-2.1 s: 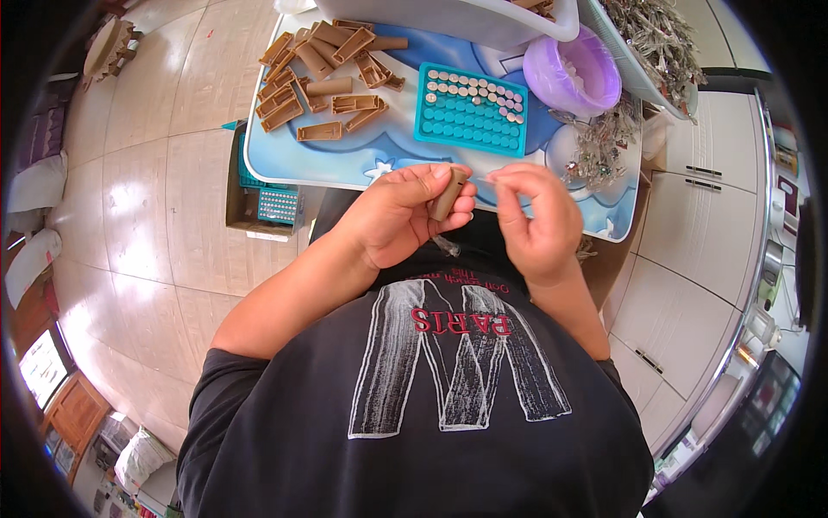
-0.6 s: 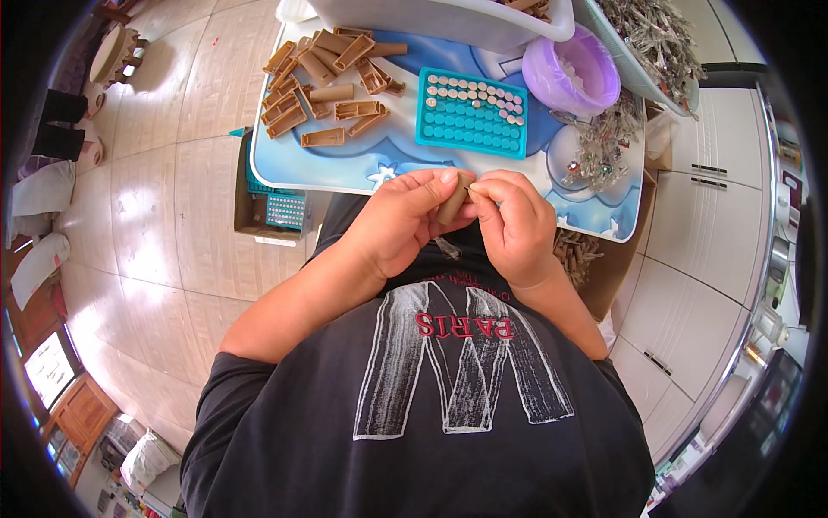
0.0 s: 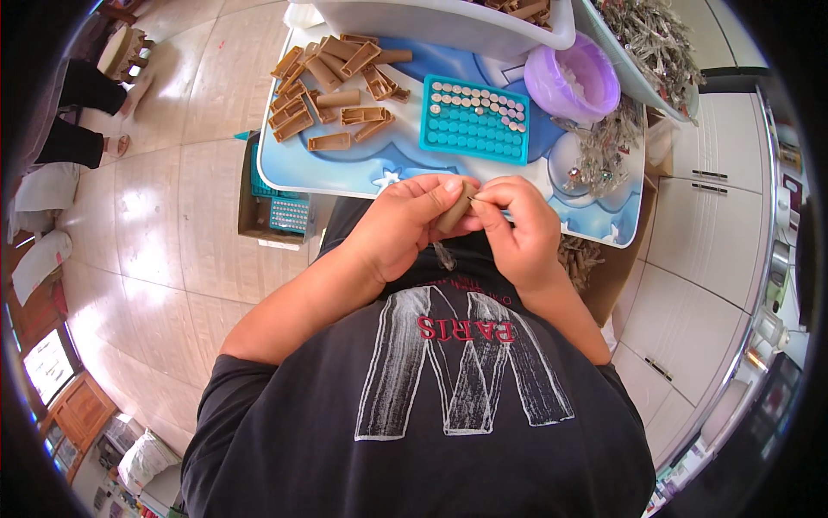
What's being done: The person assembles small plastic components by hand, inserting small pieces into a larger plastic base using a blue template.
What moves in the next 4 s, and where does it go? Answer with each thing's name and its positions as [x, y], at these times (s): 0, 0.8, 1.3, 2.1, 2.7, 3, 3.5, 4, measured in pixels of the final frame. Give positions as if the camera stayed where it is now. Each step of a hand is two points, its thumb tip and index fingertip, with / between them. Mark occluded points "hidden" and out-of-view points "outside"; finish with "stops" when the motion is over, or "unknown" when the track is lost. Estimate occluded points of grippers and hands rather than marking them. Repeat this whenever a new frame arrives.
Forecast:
thin wire light string: hidden hidden hidden [654, 184] [645, 191] [623, 188] [639, 178] hidden
left hand: [457, 174]/[475, 187] outside [392, 21]/[402, 15] [367, 74]/[382, 53] outside outside outside [463, 179]/[484, 161]
right hand: [474, 205]/[485, 194] [664, 264]/[659, 265] [620, 251]/[621, 250] [682, 165]/[684, 159] [652, 197]/[655, 192] [630, 191]/[627, 182] [645, 181]/[647, 179] [635, 200]/[636, 205]

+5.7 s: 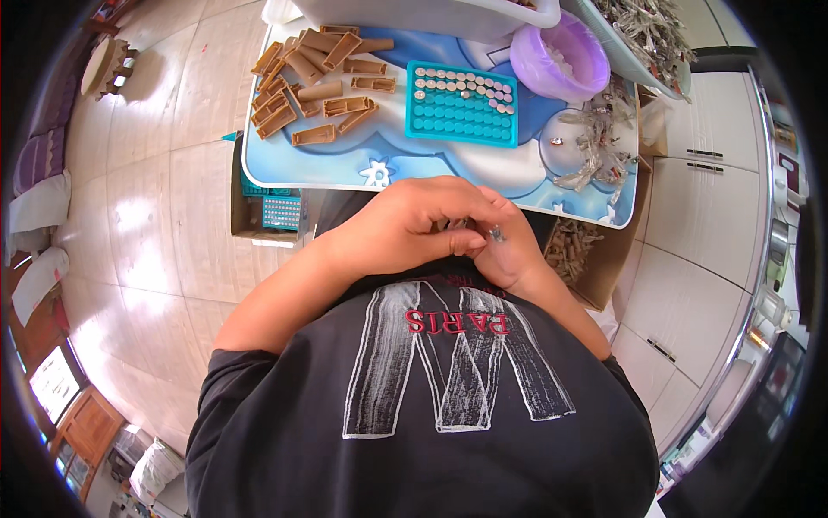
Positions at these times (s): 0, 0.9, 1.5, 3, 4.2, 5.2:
brown plastic casing: hidden [457, 187] [464, 197] [435, 194] [425, 170] [427, 186]
thin wire light string: [493, 234] [426, 242] [422, 251] [422, 249] [421, 221] [434, 224]
left hand: [473, 240]/[503, 213] [455, 197]/[459, 193] [461, 207]/[471, 203] [424, 152]/[446, 149] [423, 144]/[423, 132] [422, 152]/[431, 145]
right hand: [474, 186]/[459, 194] [472, 190]/[470, 170] [483, 196]/[480, 181] [450, 176]/[453, 167] [424, 208]/[447, 197] [441, 190]/[445, 172]

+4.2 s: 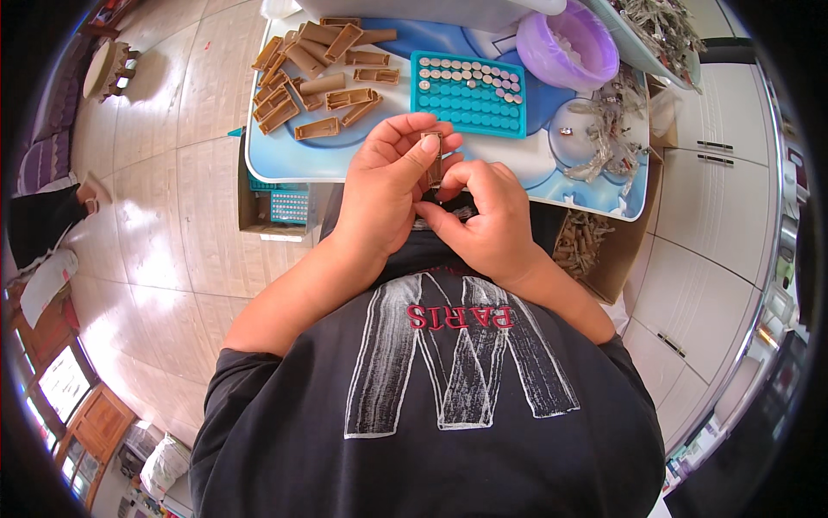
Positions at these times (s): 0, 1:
brown plastic casing: [432, 161] [434, 178]
right hand: [431, 200]/[455, 189] [449, 181]/[452, 162]

